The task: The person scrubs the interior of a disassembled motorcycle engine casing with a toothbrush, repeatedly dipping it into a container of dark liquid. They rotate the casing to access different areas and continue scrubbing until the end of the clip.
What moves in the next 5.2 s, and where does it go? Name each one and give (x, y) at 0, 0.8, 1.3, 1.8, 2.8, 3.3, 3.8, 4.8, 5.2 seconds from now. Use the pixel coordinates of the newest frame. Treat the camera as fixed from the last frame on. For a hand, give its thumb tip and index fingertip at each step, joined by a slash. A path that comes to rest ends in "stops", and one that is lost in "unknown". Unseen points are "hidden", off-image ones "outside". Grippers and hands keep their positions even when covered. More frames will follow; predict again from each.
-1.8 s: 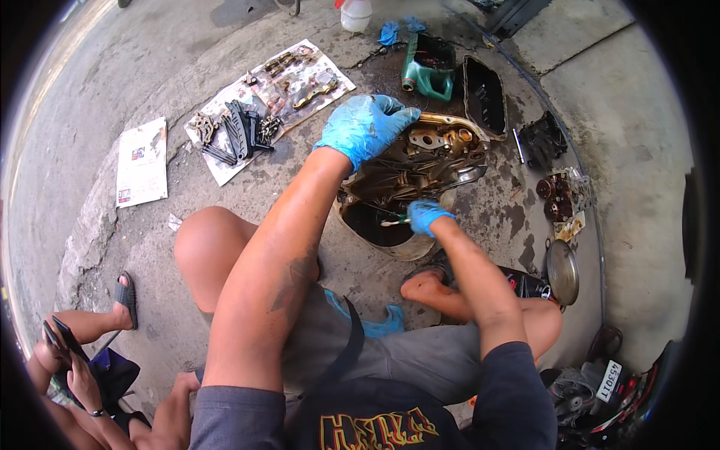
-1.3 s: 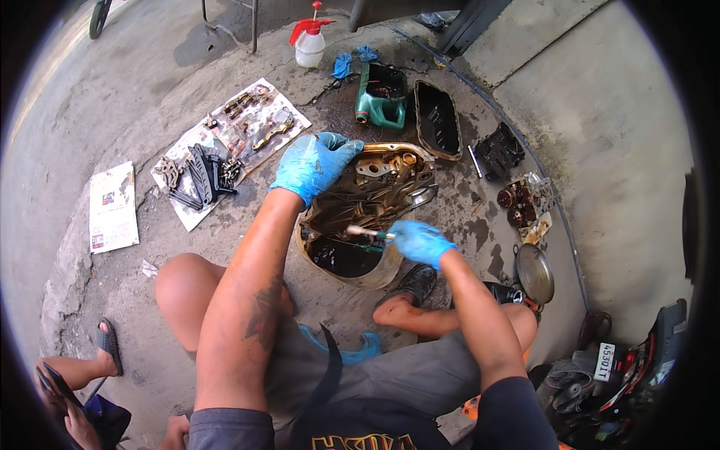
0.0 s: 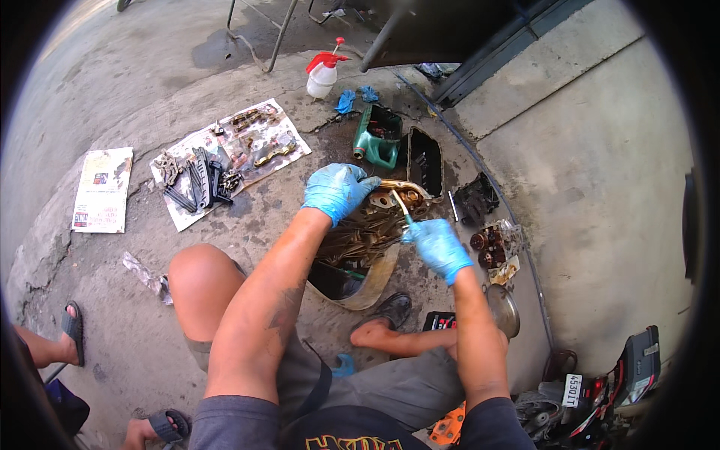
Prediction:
oil-stained metal engine casing: (366, 225) (359, 224) (367, 221) (362, 217) (362, 215) (357, 217) (356, 214) (351, 212) (342, 201)
scrubbing toothbrush with tan head: (403, 208) (407, 245) (335, 278) (396, 209) (388, 227) (389, 221) (338, 240) (327, 293) (323, 241)
left hand: (378, 181)/(362, 185) (372, 179)/(354, 183) (373, 178)/(353, 185) (364, 169)/(345, 178) (359, 172)/(339, 185) (354, 170)/(334, 179) (351, 164)/(332, 177) (326, 159)/(318, 158) (313, 150)/(311, 150)
right hand: (416, 226)/(415, 236) (423, 257)/(425, 262) (352, 282)/(353, 282) (389, 225)/(382, 224) (400, 239)/(404, 244) (401, 235)/(402, 234) (345, 253)/(346, 262) (336, 290)/(335, 290) (329, 255)/(325, 257)

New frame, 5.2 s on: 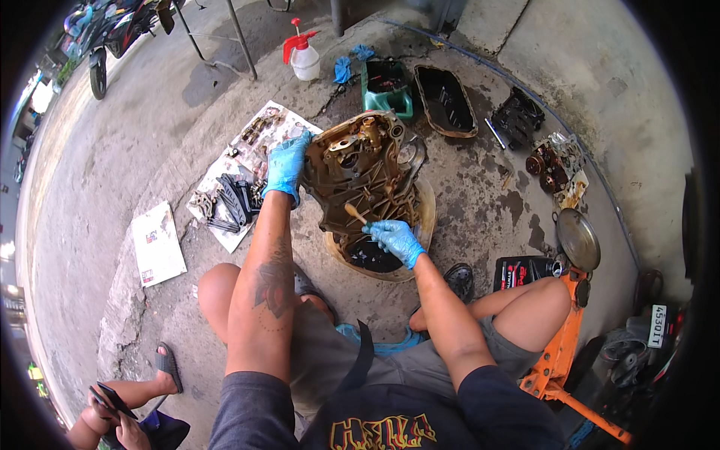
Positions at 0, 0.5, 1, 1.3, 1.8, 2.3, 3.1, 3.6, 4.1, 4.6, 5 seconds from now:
scrubbing toothbrush with tan head: (359, 217) (359, 200) (354, 199) (355, 200) (383, 257) (372, 193) (359, 181) (364, 179) (357, 196) (330, 183) (349, 192)
left hand: (305, 138)/(307, 137) (311, 134)/(311, 139) (312, 135)/(311, 140) (311, 135)/(311, 139) (315, 139)/(317, 135) (320, 135)/(321, 137) (320, 138)/(321, 142) (316, 140)/(317, 142) (321, 135)/(322, 140) (321, 133)/(324, 135) (307, 124)/(324, 132)
right hand: (369, 230)/(367, 233) (357, 216)/(351, 216) (353, 214)/(345, 214) (349, 216)/(342, 217) (392, 260)/(392, 259) (380, 205)/(378, 216) (352, 192)/(346, 209) (355, 193)/(351, 208) (354, 208)/(349, 220) (339, 192)/(340, 199) (350, 198)/(354, 207)

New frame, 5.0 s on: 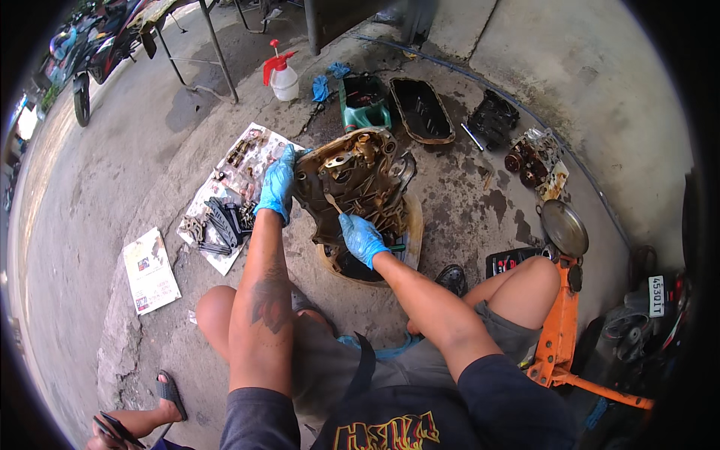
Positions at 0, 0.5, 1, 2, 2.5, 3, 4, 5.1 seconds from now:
scrubbing toothbrush with tan head: (336, 206) (321, 208) (324, 225) (349, 227) (363, 229) (352, 239) (361, 224) (373, 213)
left hand: (293, 143)/(308, 150) (289, 150)/(298, 155) (285, 150)/(295, 155) (288, 150)/(291, 154) (290, 151)/(294, 153) (299, 150)/(298, 153) (305, 147)/(312, 156) (310, 141)/(316, 151)
right hand: (338, 211)/(342, 220) (327, 216)/(329, 225) (331, 235)/(338, 251) (357, 233)/(366, 243) (368, 234)/(379, 243) (360, 243)/(373, 250) (372, 226)/(377, 230) (374, 223)/(381, 227)

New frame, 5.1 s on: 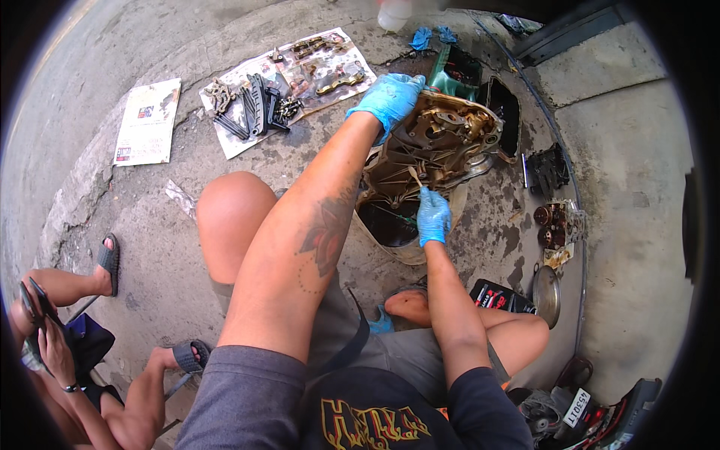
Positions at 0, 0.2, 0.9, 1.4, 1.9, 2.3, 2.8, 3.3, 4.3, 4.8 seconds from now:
scrubbing toothbrush with tan head: (417, 180) (393, 184) (402, 192) (379, 197) (403, 194) (375, 207) (371, 217) (420, 195) (375, 237) (422, 202)
right hand: (414, 190)/(415, 197) (406, 191)/(405, 203) (404, 201)/(396, 211) (393, 203)/(385, 216) (385, 207)/(381, 216) (388, 210)/(386, 222) (381, 227)/(381, 229) (407, 210)/(401, 208) (389, 238)/(389, 239) (414, 214)/(405, 213)

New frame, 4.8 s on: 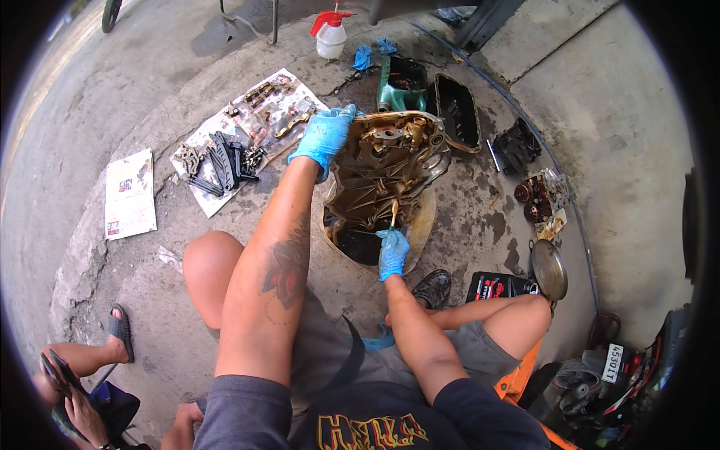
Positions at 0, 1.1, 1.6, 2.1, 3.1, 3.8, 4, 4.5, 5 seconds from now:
scrubbing toothbrush with tan head: (394, 216) (420, 181) (420, 180) (414, 184) (417, 175) (423, 166) (429, 161) (383, 247) (413, 186)
right hand: (388, 229)/(380, 231) (431, 188)/(440, 189) (437, 180)/(445, 177) (433, 184)/(440, 180) (429, 181)/(439, 181) (433, 180)/(440, 180) (433, 180)/(441, 183) (389, 245)/(392, 247) (409, 202)/(404, 212)

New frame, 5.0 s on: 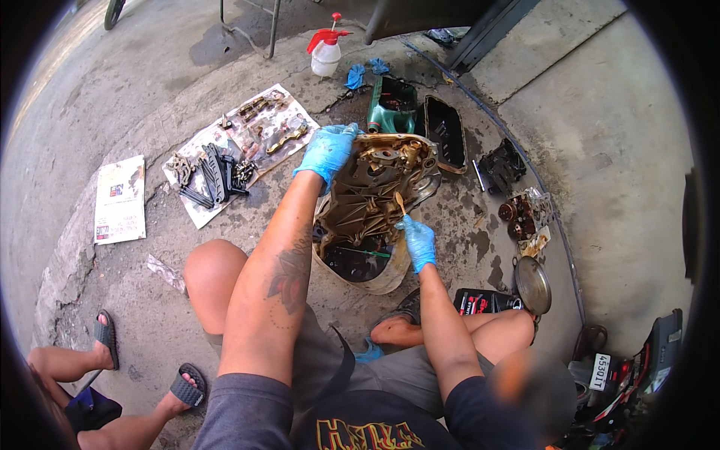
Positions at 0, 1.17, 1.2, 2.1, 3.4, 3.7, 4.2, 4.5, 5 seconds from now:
scrubbing toothbrush with tan head: (402, 206) (392, 215) (398, 214) (386, 210) (374, 212) (387, 210) (382, 215) (377, 213) (361, 213)
left hand: (354, 126)/(348, 134) (356, 135)/(352, 144) (356, 135)/(352, 144) (352, 127)/(348, 139) (353, 128)/(351, 140) (355, 127)/(351, 140) (350, 129)/(346, 136) (337, 131)/(339, 132) (346, 135)/(346, 135)
right hand: (398, 221)/(392, 231) (386, 228)/(385, 238) (385, 228)/(382, 238) (379, 223)/(368, 229) (375, 224)/(364, 232) (386, 226)/(383, 235) (374, 233)/(368, 234) (370, 229)/(365, 234) (366, 219)/(353, 217)

